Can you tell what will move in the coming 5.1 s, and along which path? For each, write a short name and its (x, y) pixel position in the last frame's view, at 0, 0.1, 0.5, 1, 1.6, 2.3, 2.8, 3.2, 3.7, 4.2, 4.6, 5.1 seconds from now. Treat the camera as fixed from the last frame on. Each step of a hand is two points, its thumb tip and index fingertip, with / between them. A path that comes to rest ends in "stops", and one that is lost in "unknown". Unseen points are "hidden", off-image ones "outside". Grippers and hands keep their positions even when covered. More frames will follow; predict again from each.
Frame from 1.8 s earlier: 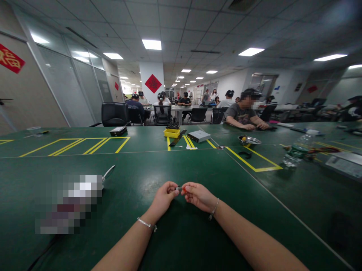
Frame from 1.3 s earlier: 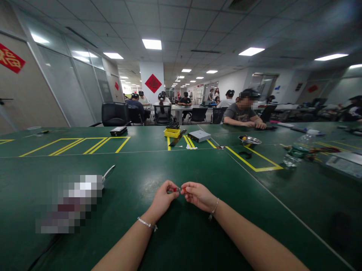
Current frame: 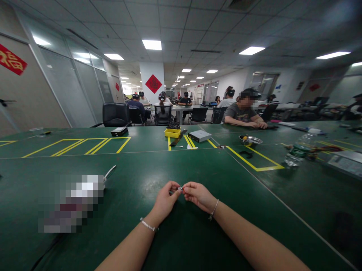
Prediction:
small black USB drive with metal plug: (178, 189) (178, 190) (180, 191) (181, 191) (182, 192) (195, 176) (257, 180) (258, 180) (260, 182) (259, 178) (258, 175) (256, 172)
small red cap: (183, 190) (183, 190) (184, 193) hidden hidden hidden hidden hidden (263, 183) stops
left hand: (180, 190)/(180, 188) (181, 192)/(181, 189) (182, 193)/(183, 192) (182, 194)/(182, 193) (182, 195)/(184, 194) (183, 195)/(181, 184) (183, 197)/(183, 194) (182, 195)/(183, 193) (186, 199)/(184, 186) stops
right hand: (184, 190)/(184, 189) (185, 191)/(184, 188) (184, 188)/(184, 192) (184, 188)/(185, 191) (184, 189)/(184, 192) (198, 175)/(196, 177) (260, 178)/(261, 179) (261, 173)/(262, 173) (188, 191)/(184, 182) (261, 181)/(266, 181) (264, 182)/(264, 177) (259, 174)/(257, 172)

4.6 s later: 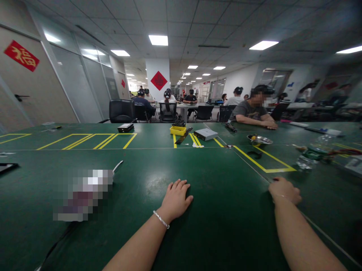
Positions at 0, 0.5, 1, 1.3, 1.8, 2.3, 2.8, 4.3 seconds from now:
small black USB drive with metal plug: (269, 176) (267, 173) (190, 183) hidden hidden hidden (183, 182) hidden
left hand: (192, 197)/(191, 185) (191, 197)/(191, 186) (189, 187)/(189, 189) (189, 188)/(190, 192) (185, 182)/(185, 188) (185, 182)/(187, 184) (186, 185)/(185, 182) (185, 183)/(186, 186)
right hand: (274, 184)/(273, 178) (269, 175)/(267, 173) (194, 185)/(190, 184) (191, 192)/(187, 187) (260, 175)/(264, 171) unknown

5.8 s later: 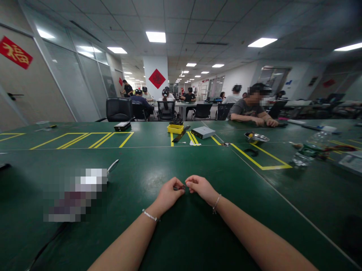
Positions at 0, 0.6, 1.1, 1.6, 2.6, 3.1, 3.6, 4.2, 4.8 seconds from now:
small black USB drive with metal plug: (180, 187) (180, 185) (178, 184) (178, 186) (195, 174) (270, 182) stops
small red cap: hidden hidden (181, 181) (181, 183) hidden hidden hidden (275, 181) (275, 181)
left hand: (183, 190)/(183, 187) (182, 187)/(185, 185) (181, 184)/(181, 184) (182, 185)/(181, 186) (184, 189)/(181, 176) (182, 190)/(181, 181) (182, 191)/(181, 183) (186, 195)/(185, 181) (187, 194)/(186, 180)
right hand: (187, 184)/(186, 183) (184, 184)/(183, 182) (185, 181)/(180, 180) (184, 183)/(179, 185) (198, 171)/(197, 173) (273, 178)/(273, 179) unknown

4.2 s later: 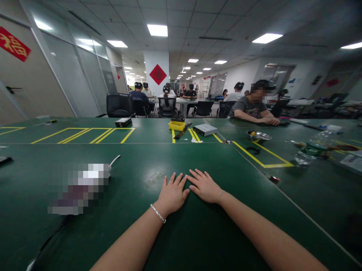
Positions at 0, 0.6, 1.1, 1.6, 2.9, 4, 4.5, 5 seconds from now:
small black USB drive with metal plug: (272, 178) (272, 178) (272, 178) (272, 178) (261, 168) (184, 183) (179, 182) (184, 183)
small red cap: (276, 181) (276, 181) (276, 181) (276, 181) hidden hidden hidden (191, 177)
left hand: (189, 191)/(187, 178) (190, 190)/(188, 177) (191, 189)/(189, 176) (189, 191)/(188, 180) (185, 192)/(187, 186) (185, 183)/(187, 184) (185, 188)/(185, 183) (188, 189)/(187, 185)

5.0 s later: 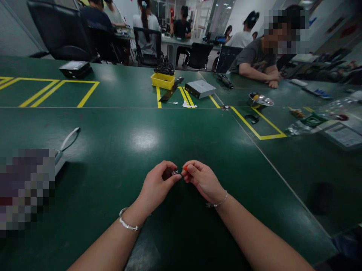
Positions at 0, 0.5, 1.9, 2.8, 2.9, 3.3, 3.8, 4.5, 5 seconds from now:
small black USB drive with metal plug: (174, 172) (176, 171) (174, 173) (238, 168) (240, 167) (282, 164) hidden hidden hidden
small red cap: (185, 168) (190, 169) (182, 172) (247, 167) (249, 166) (286, 163) stops
left hand: (179, 176)/(177, 170) (177, 174)/(177, 165) (179, 179)/(178, 170) (164, 171)/(167, 157) (164, 171)/(167, 157) (178, 174)/(175, 156) (178, 175)/(178, 159) (177, 176)/(179, 162) (176, 172)/(182, 163)
right hand: (188, 167)/(185, 167) (190, 167)/(189, 167) (182, 172)/(179, 166) (285, 161)/(282, 157) (285, 161)/(285, 157) (184, 176)/(177, 161) (278, 158)/(289, 159) (276, 159)/(273, 157) (175, 177)/(166, 171)

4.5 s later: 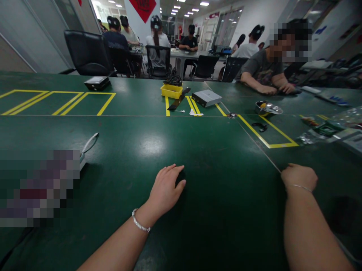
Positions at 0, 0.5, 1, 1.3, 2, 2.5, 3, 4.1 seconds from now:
small red cap: (288, 171) (288, 171) (251, 171) (229, 171) (182, 170) (188, 171) hidden (186, 171)
left hand: (183, 180)/(185, 167) (182, 176)/(188, 168) (179, 178)/(182, 169) (180, 173)/(182, 169) (171, 166)/(179, 174) (183, 174)/(183, 171) (183, 179)/(183, 175) (183, 176)/(182, 173)
right hand: (286, 168)/(283, 167) (182, 181)/(173, 175) (270, 159)/(275, 156) (276, 166)/(273, 164) (184, 168)/(184, 165) (190, 166)/(187, 167) (185, 171)/(185, 171) (187, 173)/(188, 168)

